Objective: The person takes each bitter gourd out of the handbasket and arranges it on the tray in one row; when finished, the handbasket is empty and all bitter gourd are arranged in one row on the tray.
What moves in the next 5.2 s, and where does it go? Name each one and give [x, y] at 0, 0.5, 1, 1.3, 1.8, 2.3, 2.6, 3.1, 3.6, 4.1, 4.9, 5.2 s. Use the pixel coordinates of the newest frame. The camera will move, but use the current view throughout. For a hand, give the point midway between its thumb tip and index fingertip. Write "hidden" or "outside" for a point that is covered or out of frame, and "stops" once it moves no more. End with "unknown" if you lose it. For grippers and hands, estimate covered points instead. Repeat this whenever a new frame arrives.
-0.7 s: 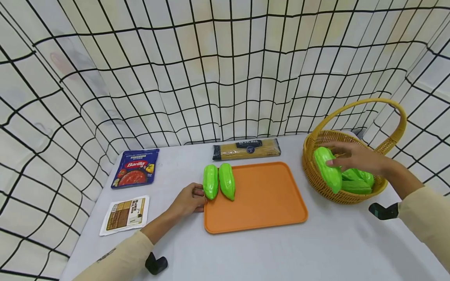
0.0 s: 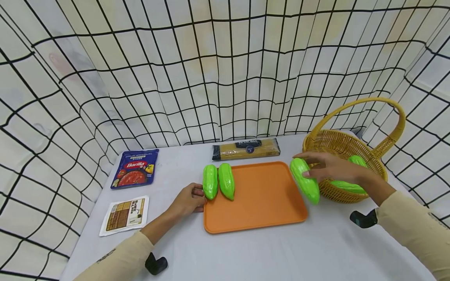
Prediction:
green bitter gourd: [305, 180] [292, 183] [283, 185] [278, 186] [269, 184] [261, 180] [256, 179] [255, 174] [248, 175] [244, 177] [240, 178] [240, 178]
right hand: [290, 167] [277, 169] [268, 170] [263, 171] [254, 169] [247, 165] [242, 165] [241, 162] [235, 163] [230, 165] stops

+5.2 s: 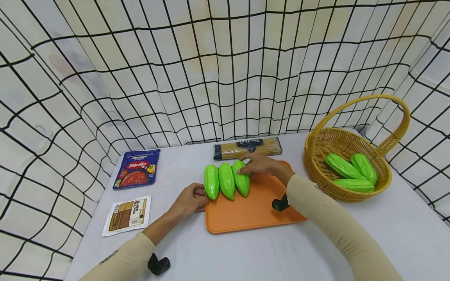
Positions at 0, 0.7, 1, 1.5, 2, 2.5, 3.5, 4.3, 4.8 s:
right hand: [229, 166] [229, 166] [229, 166] [232, 165] [230, 166] [234, 166] [271, 166] [314, 157] [319, 147]

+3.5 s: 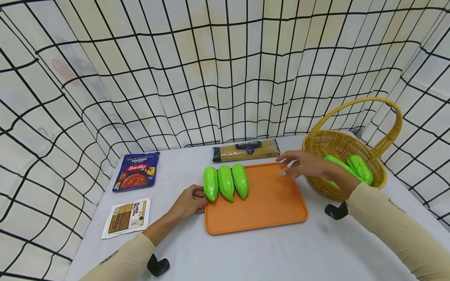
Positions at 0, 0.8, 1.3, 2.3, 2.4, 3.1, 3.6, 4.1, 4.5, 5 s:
right hand: [270, 167] [311, 158] [316, 148] [316, 154] [316, 156] [317, 163] [317, 157] [318, 150] stops

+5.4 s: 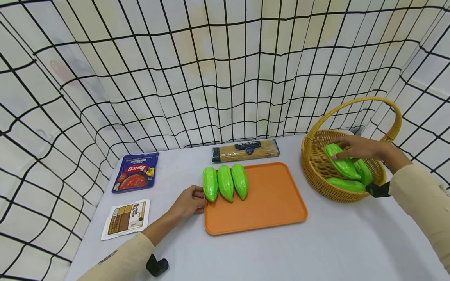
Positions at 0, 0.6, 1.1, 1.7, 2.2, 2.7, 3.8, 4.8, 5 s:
green bitter gourd: [342, 162] [336, 165] [334, 168] [320, 179] [303, 186] [289, 187] [276, 185] [264, 179] [261, 179]
right hand: [320, 150] [315, 152] [315, 154] [300, 166] [285, 172] [272, 173] [260, 171] [248, 166] [247, 166]

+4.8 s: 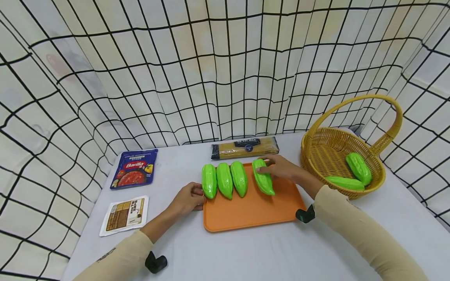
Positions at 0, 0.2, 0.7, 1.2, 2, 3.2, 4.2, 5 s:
green bitter gourd: [263, 177] [261, 176] [258, 176] [255, 175] stops
right hand: [248, 164] [246, 164] [243, 163] [241, 163] [239, 162] [243, 159] [277, 161] [315, 150]

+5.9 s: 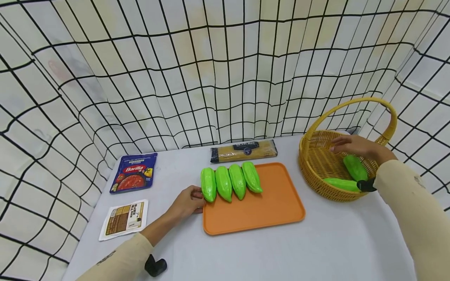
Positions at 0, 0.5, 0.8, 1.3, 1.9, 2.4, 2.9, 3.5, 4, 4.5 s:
green bitter gourd: [355, 168] [352, 165] [347, 169] [344, 170] [344, 170] [344, 171] [343, 168] [344, 163] [338, 162] [330, 168]
right hand: [320, 146] [316, 143] [318, 145] [319, 153] [322, 162] [324, 165] [323, 160] [326, 153] [320, 150] [314, 154]

